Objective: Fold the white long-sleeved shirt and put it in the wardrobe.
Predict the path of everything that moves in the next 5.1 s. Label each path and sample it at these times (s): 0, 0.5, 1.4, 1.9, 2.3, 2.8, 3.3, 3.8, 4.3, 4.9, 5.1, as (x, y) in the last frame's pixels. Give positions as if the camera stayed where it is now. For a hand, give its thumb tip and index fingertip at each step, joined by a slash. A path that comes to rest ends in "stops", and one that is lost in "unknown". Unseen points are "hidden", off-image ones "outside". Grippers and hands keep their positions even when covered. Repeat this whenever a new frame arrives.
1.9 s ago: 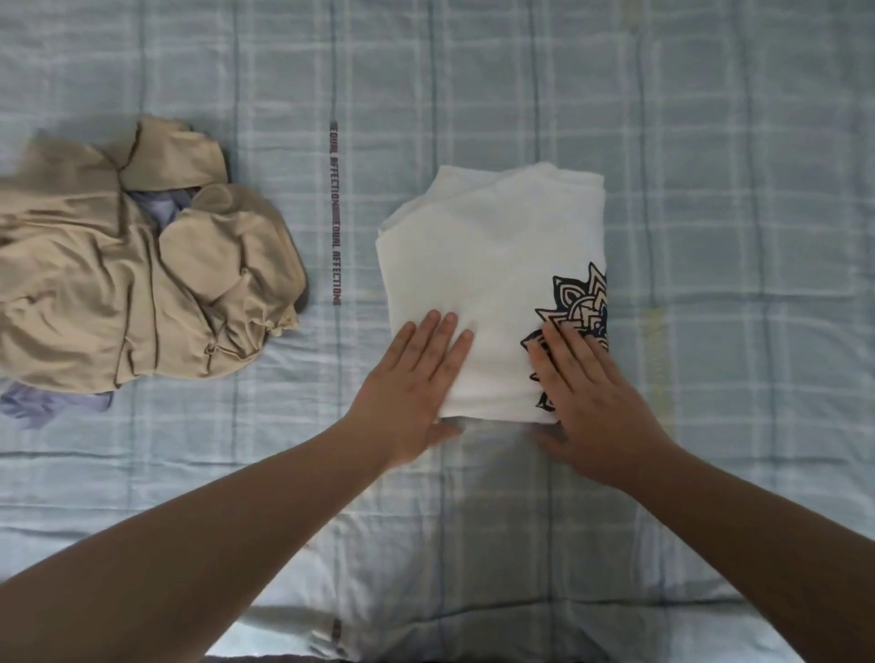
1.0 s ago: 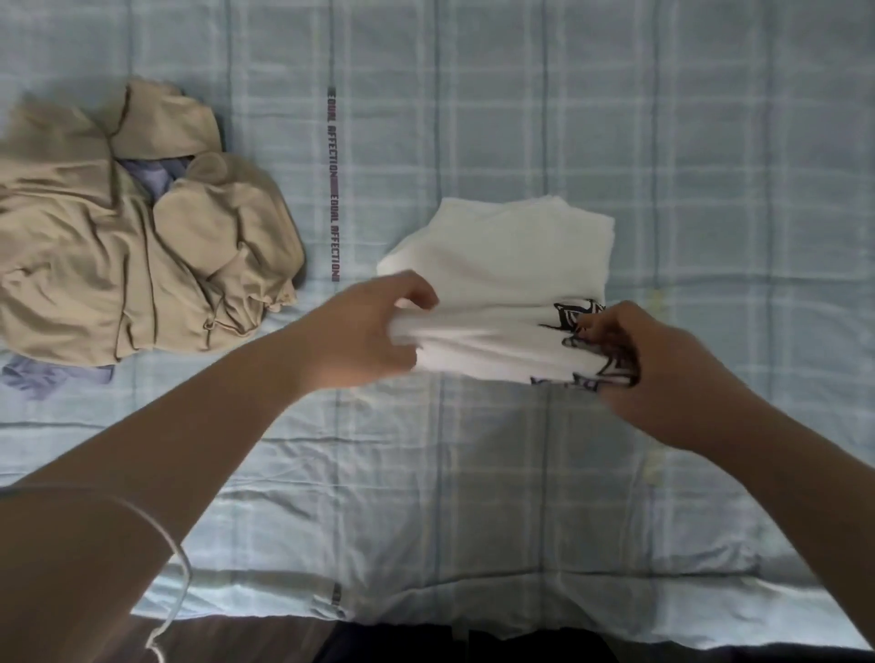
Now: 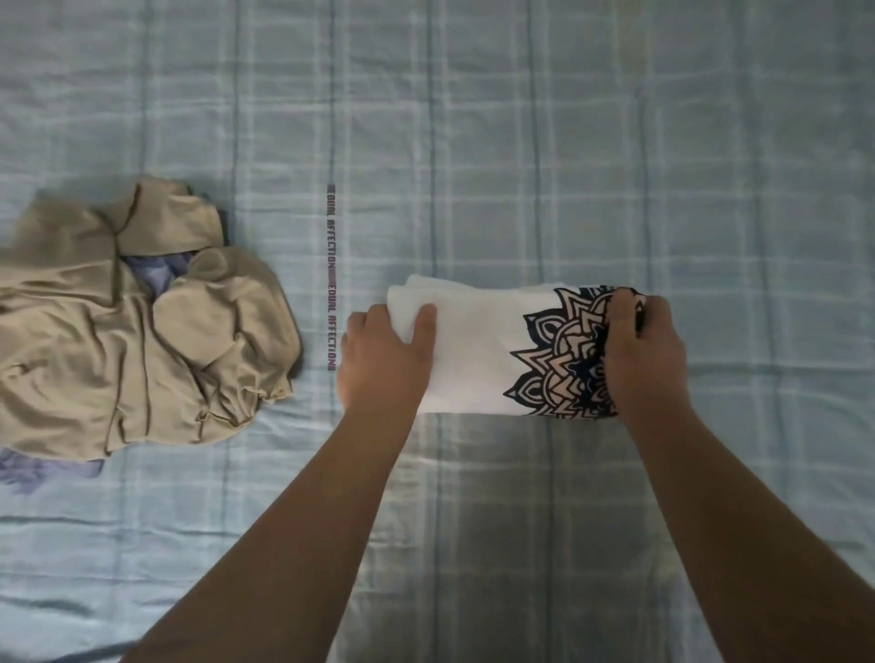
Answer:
left hand: (425, 306)/(392, 322) (414, 334)/(417, 358) unknown
right hand: (624, 294)/(623, 312) (602, 320)/(599, 331) unknown

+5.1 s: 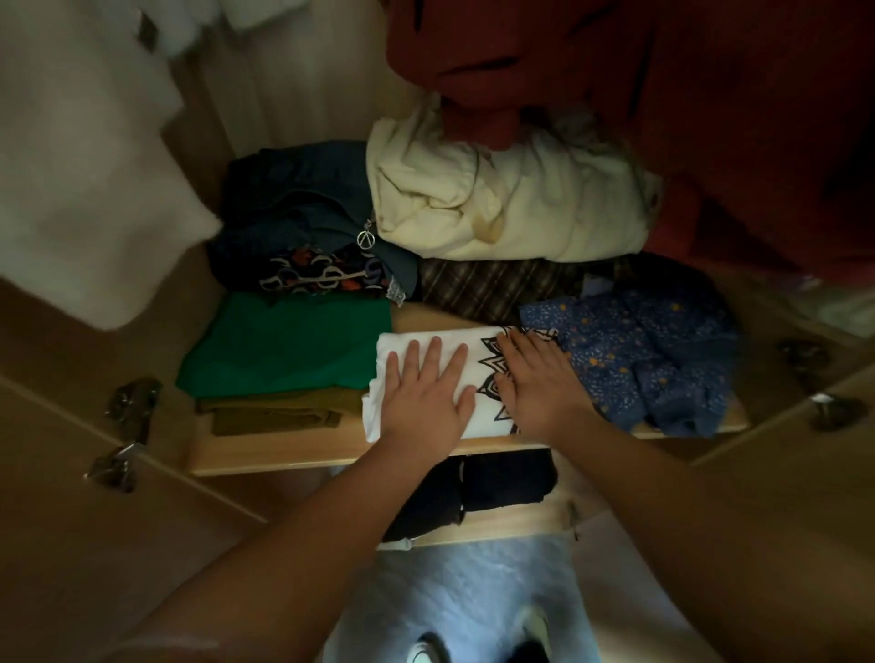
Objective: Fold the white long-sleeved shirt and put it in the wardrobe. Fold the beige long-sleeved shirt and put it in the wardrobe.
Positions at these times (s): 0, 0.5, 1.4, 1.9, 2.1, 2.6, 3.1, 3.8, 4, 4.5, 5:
white shirt with black mandala print: (477, 383) (484, 417) hidden hidden hidden hidden hidden hidden hidden hidden hidden
left hand: (467, 386)/(458, 344) (588, 483)/(570, 413) unknown
right hand: (500, 374)/(505, 337) (624, 488)/(633, 423) unknown

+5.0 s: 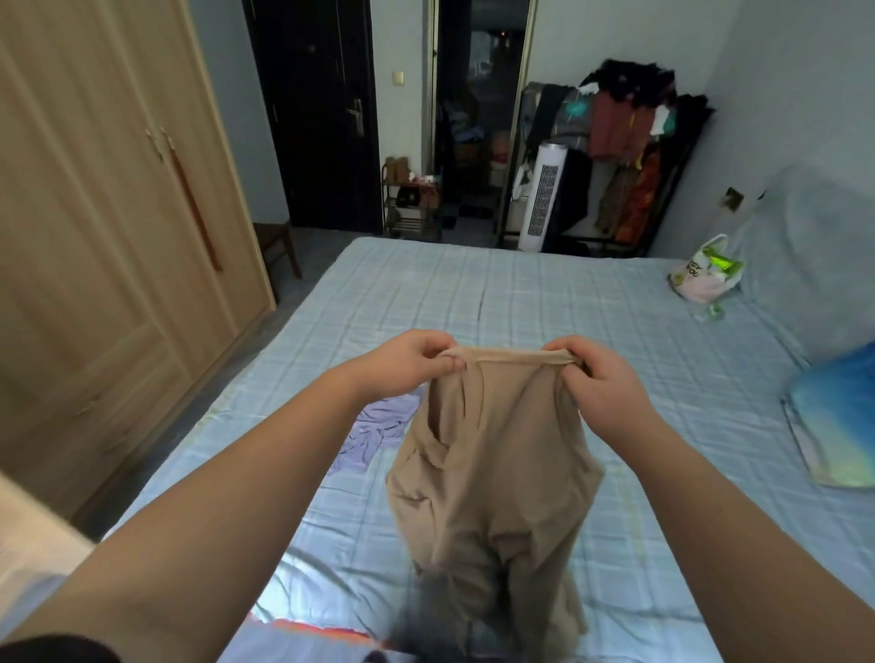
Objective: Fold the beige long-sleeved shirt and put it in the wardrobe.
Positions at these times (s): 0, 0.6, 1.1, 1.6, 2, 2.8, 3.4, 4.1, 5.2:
beige long-sleeved shirt: (495, 485) (508, 448) (513, 444) (503, 456) (466, 461) (507, 518) (600, 505) (566, 487) (561, 496)
left hand: (461, 361)/(450, 371) (449, 390)/(457, 360) (444, 339)/(447, 364) (360, 343)/(369, 353) (321, 288)/(336, 294) (377, 318)/(375, 331) (510, 364)/(507, 372) (503, 382)/(502, 391) (534, 406)/(530, 392)
right hand: (567, 368)/(539, 359) (568, 280)/(567, 310) (631, 269)/(640, 306) (664, 294)/(667, 331) (626, 318)/(619, 338) (726, 349)/(747, 383) (707, 366)/(712, 382) (608, 388)/(611, 398) (570, 413)/(572, 397)

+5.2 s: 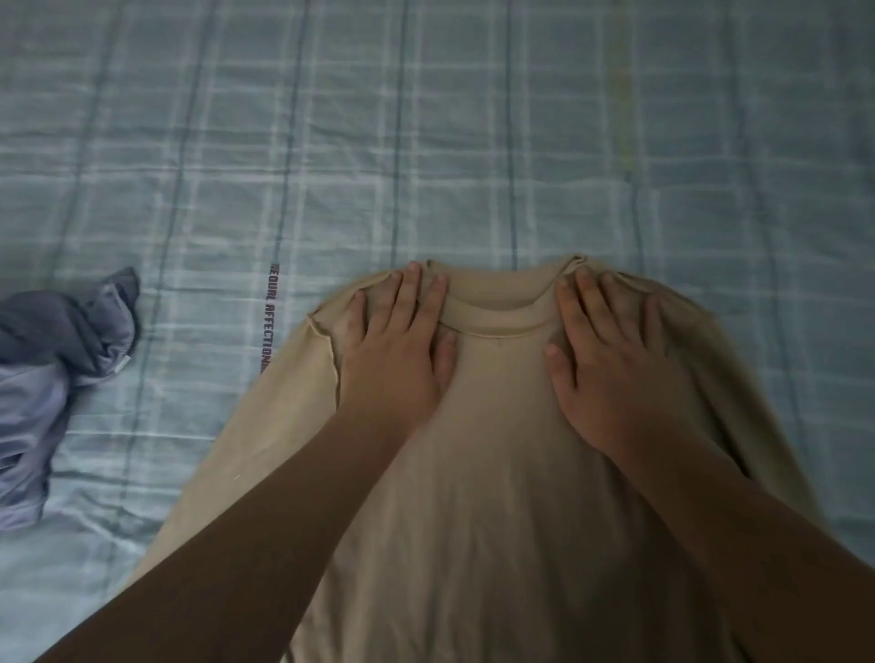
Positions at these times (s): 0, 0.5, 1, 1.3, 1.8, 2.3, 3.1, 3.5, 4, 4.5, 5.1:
beige long-sleeved shirt: (509, 499) (509, 499) (509, 499) (509, 499) (509, 499) (511, 543) (513, 611) (512, 657) outside outside outside
left hand: (444, 332)/(436, 276) (439, 331)/(419, 270) (439, 331)/(422, 266) (427, 395)/(416, 325) outside outside outside outside outside outside outside
right hand: (554, 345)/(571, 282) (561, 339)/(584, 272) (560, 337)/(578, 271) (571, 424)/(571, 343) outside outside outside outside outside outside outside

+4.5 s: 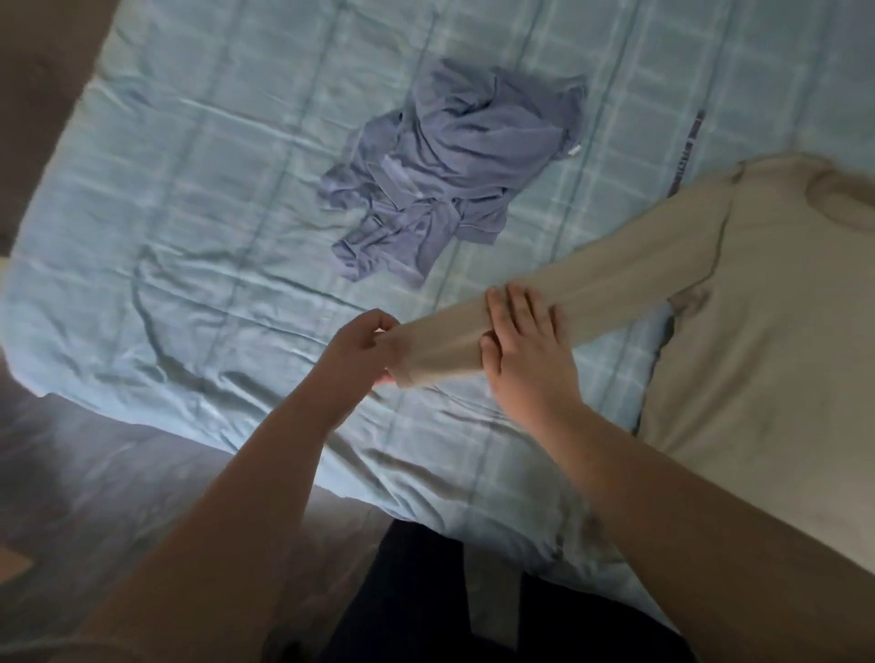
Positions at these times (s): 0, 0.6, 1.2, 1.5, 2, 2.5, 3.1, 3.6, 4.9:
beige long-sleeved shirt: (772, 376) (720, 334) (756, 350) (739, 350) outside (869, 391) (856, 382) (820, 393) outside
left hand: (404, 340)/(400, 345) (393, 293)/(383, 295) (382, 338)/(372, 333) (384, 318)/(380, 321) (638, 254)/(665, 262) (829, 311)/(824, 262) outside outside outside
right hand: (490, 337)/(497, 294) (450, 297)/(472, 248) (498, 313)/(503, 266) (489, 323)/(497, 280) (717, 259)/(663, 263) outside outside outside outside

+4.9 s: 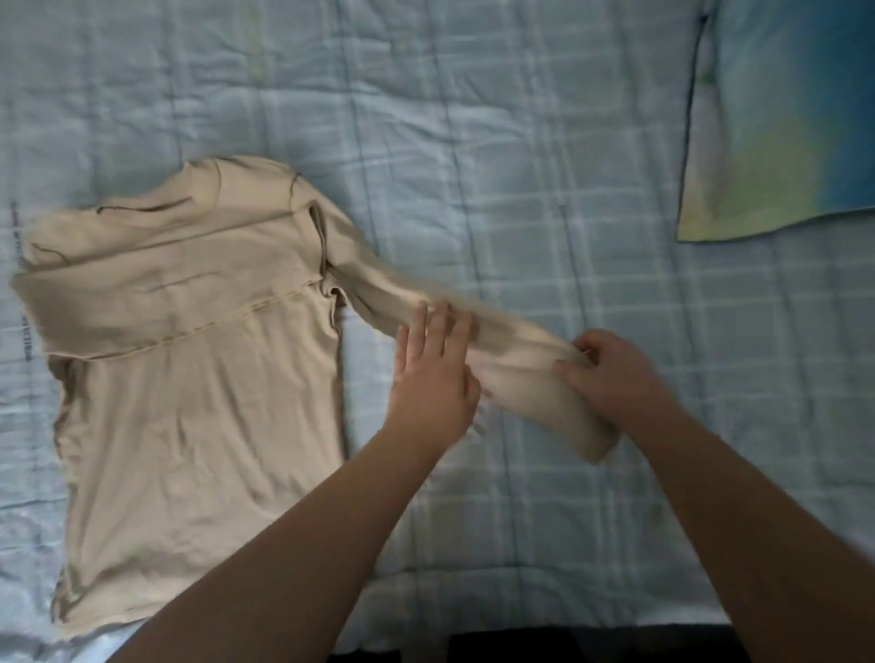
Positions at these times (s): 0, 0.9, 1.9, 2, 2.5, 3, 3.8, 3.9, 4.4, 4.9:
beige long-sleeved shirt: (198, 383) (231, 341) (223, 343) (208, 352) (206, 374) (223, 363) (231, 368) stops
left hand: (466, 369)/(461, 311) (486, 252)/(493, 246) (524, 235)/(534, 268) (481, 261)/(484, 260) (132, 246)/(152, 246) (31, 297)/(19, 275) (51, 359)/(10, 313) (57, 365)/(19, 324) (48, 312)/(50, 271) (125, 223)/(116, 186)
right hand: (552, 365)/(566, 362) (631, 283)/(637, 297) (549, 288)/(530, 271) (538, 289)/(515, 279) (196, 283)/(212, 233) (119, 312)/(127, 273) (59, 334)/(55, 297) (74, 340)/(67, 304) (97, 276)/(107, 237) (186, 215)/(192, 176)

